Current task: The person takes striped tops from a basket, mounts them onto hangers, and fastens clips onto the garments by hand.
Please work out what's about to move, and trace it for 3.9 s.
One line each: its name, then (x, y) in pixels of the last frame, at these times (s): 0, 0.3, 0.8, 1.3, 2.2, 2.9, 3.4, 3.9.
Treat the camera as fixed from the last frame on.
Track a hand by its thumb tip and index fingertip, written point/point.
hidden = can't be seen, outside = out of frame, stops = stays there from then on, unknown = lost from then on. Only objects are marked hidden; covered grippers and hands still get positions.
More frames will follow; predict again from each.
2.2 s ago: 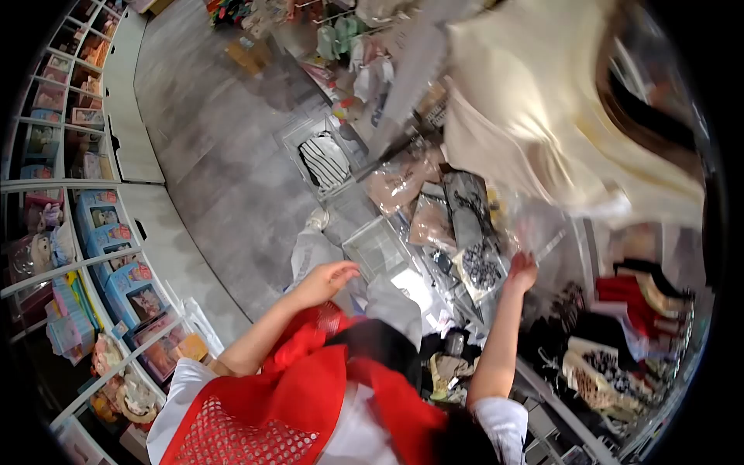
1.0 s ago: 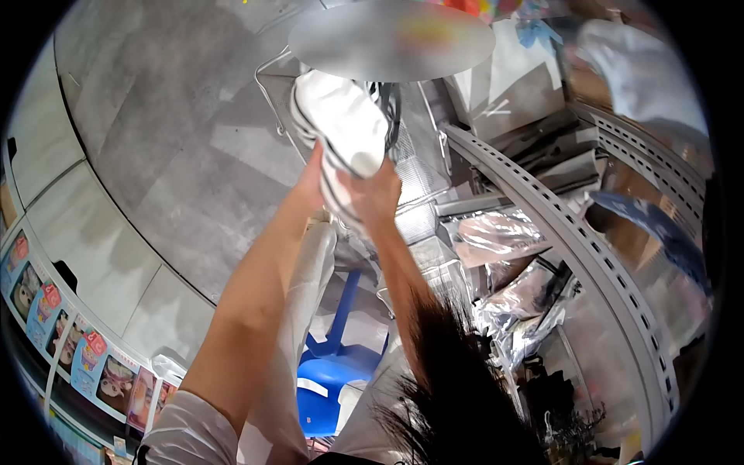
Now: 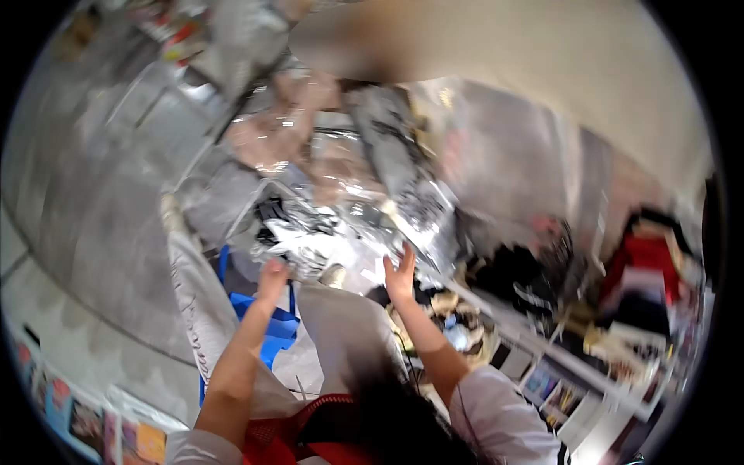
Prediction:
black wire clip hanger: hidden hidden hidden hidden (408, 138) (351, 246) (331, 252) (365, 239)
left hand: (287, 272)/(279, 263) (265, 259)/(259, 249) (322, 283)/(322, 273) (295, 282)/(295, 274) (279, 229)/(284, 217) (317, 249)/(325, 251) (303, 247)/(305, 245) (327, 231)/(319, 238)
right hand: (384, 259)/(406, 243) (535, 268)/(554, 275) (533, 298)/(559, 284) (555, 301)/(568, 289) (416, 163)/(420, 159) (357, 249)/(363, 240) (374, 277)/(366, 273) (400, 260)/(400, 252)

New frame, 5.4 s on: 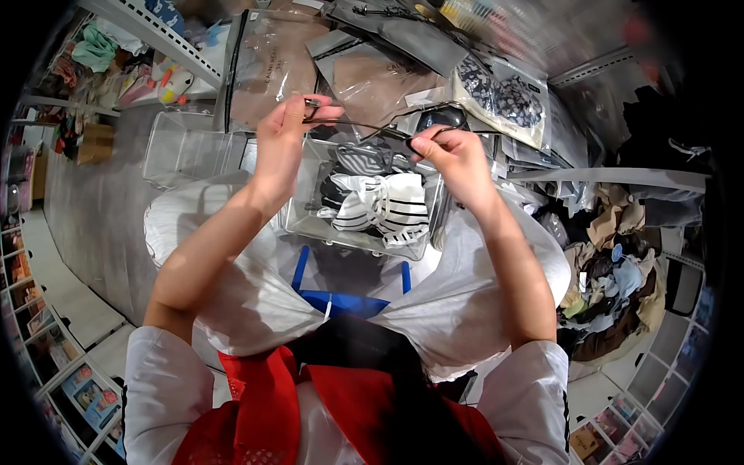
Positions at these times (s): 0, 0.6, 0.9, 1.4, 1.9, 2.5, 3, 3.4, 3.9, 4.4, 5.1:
white top with black stripes: (382, 205) (382, 205) (388, 205) (377, 203) (359, 166) (365, 177) (366, 180) (361, 167) (361, 165) (354, 164) (337, 158)
black wire clip hanger: (393, 133) (451, 139) (511, 139) (529, 162) (483, 149) (428, 153) (424, 139) (441, 132) (439, 131) (400, 105) (374, 38)
left hand: (297, 94)/(325, 102) (356, 143)/(365, 117) (377, 218)/(381, 211) (384, 171)/(383, 180) (331, 105)/(334, 86) (342, 139)/(344, 114) (366, 134)/(370, 113) (350, 110)/(353, 96) (341, 105)/(343, 101) (332, 104)/(329, 98) (299, 89)/(306, 81)
right hand: (415, 143)/(413, 150) (464, 146)/(468, 145) (523, 146)/(519, 149) (540, 166)/(534, 158) (484, 154)/(481, 151) (437, 162)/(437, 157) (441, 148)/(439, 144) (452, 139)/(448, 139) (453, 137)/(447, 140) (489, 148)/(525, 141) (368, 230)/(376, 218)

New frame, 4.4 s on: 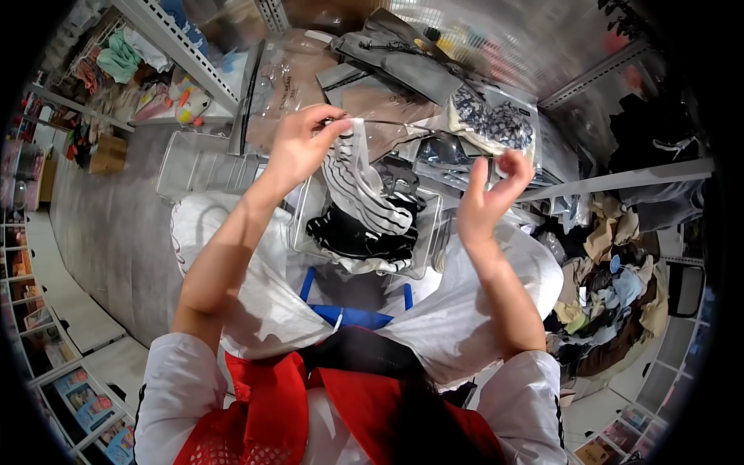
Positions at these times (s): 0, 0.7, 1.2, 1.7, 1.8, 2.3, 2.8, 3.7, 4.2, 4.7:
white top with black stripes: (360, 186) (341, 180) (362, 149) (436, 176) (442, 185) (436, 178) (434, 176) (431, 182) (442, 198) (440, 189)
black wire clip hanger: (401, 128) (379, 71) (396, 47) (415, 60) (403, 77) (436, 131) (424, 100) (421, 106) (432, 125) (438, 152)
left hand: (345, 126)/(342, 122) (319, 112)/(324, 106) (229, 80)/(233, 73) (270, 92)/(278, 86) (273, 96)/(282, 91) (314, 120)/(320, 118) (309, 111)/(319, 111) (305, 109)/(316, 112) (312, 123)/(317, 125) (328, 134)/(336, 141)
right hand: (476, 161)/(505, 152) (373, 245)/(380, 235) (485, 175)/(490, 165) (549, 157)/(538, 135) (548, 158)/(548, 132) (513, 179)/(513, 142) (523, 149)/(519, 140) (534, 160)/(506, 148) (524, 157)/(514, 163) (497, 145)/(489, 147)

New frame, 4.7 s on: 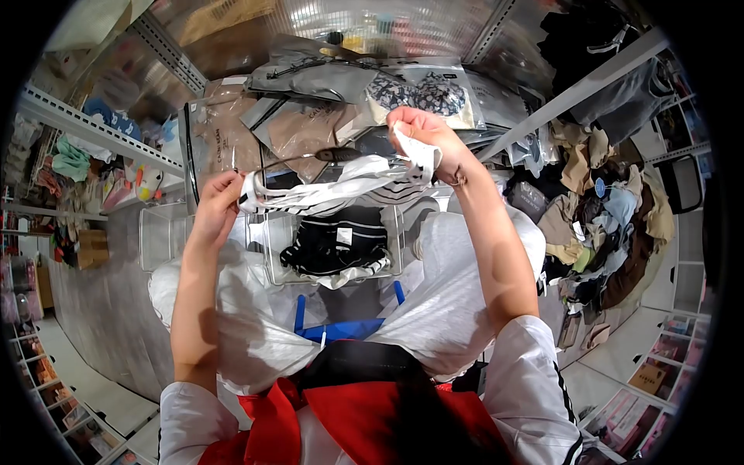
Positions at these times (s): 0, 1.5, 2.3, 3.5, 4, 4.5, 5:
white top with black stripes: (343, 189) (321, 203) (314, 198) (325, 189) (329, 182) (323, 177) (297, 161)
black wire clip hanger: (337, 155) (317, 129) (278, 116) (300, 63) (325, 132) (320, 134) (299, 59)
left hand: (239, 178)/(248, 181) (222, 172)/(235, 170) (194, 164)/(206, 155) (230, 108)/(237, 102) (288, 172)/(285, 166) (287, 133)/(292, 125) (223, 104)/(220, 88)
right hand: (392, 122)/(387, 127) (396, 129)/(399, 124) (399, 138)/(400, 132) (386, 81)/(384, 85) (372, 142)/(377, 135) (353, 139)/(348, 133) (368, 60)/(370, 58)

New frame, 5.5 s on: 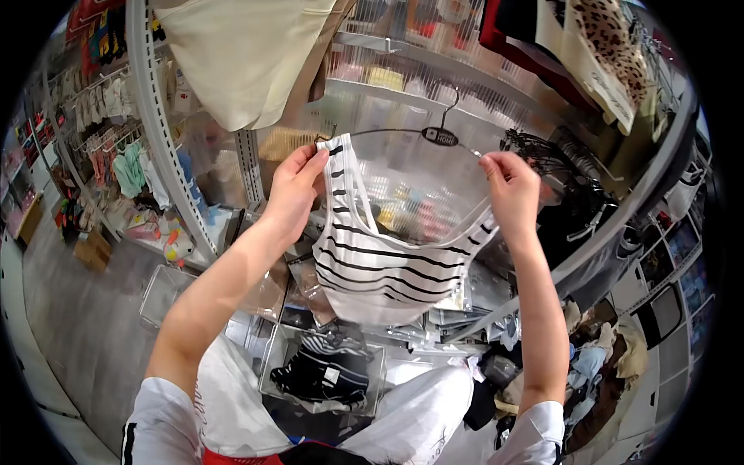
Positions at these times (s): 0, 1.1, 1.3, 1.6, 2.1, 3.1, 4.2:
white top with black stripes: (389, 267) (347, 199) (358, 199) (366, 222) (361, 220) (350, 123) (361, 138)
black wire clip hanger: (439, 136) (379, 158) (396, 152) (401, 179) (395, 185) (381, 116) (382, 121)
left hand: (325, 151)/(331, 151) (332, 199)/(348, 180) (354, 206)/(363, 197) (335, 221)/(339, 224) (329, 223)/(332, 228) (294, 109)/(297, 111) (312, 134)/(308, 135)
right hand: (486, 160)/(488, 160) (405, 180)/(404, 163) (377, 189)/(373, 180) (428, 199)/(431, 189) (404, 169)/(387, 170) (378, 182)/(384, 172) (439, 139)/(442, 124)

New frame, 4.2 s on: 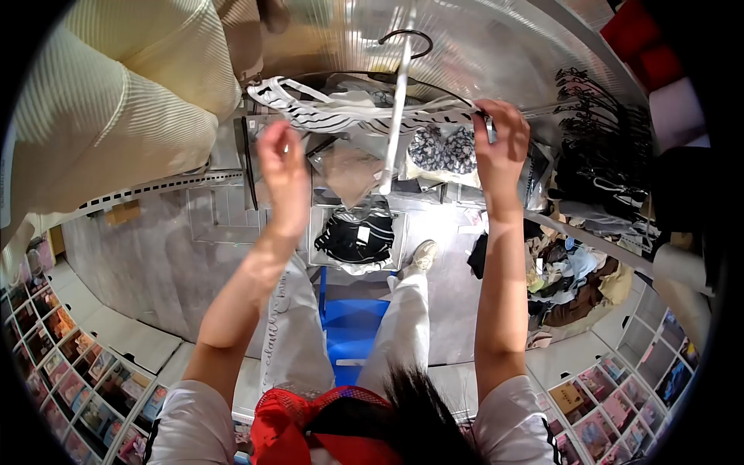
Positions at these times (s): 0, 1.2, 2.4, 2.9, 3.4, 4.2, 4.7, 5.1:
white top with black stripes: (360, 116) (378, 110) (372, 134) (366, 124) (354, 135) (385, 134) (371, 119) (372, 101)
black wire clip hanger: (389, 78) (397, 71) (389, 73) (386, 76) (382, 80) (401, 74) (407, 73) (399, 64)
left hand: (292, 134)/(287, 124) (464, 180)/(458, 153) (458, 158)/(458, 154) (454, 158)/(454, 156) (449, 155)/(449, 150) (422, 164)/(416, 129) (290, 94)/(286, 80) (269, 114)/(264, 103)
right hand: (473, 117)/(482, 99) (472, 185)/(469, 180) (481, 166)/(476, 166) (479, 165)/(473, 166) (475, 158)/(466, 161) (473, 155)/(474, 148) (447, 156)/(463, 149) (283, 120)/(290, 108)

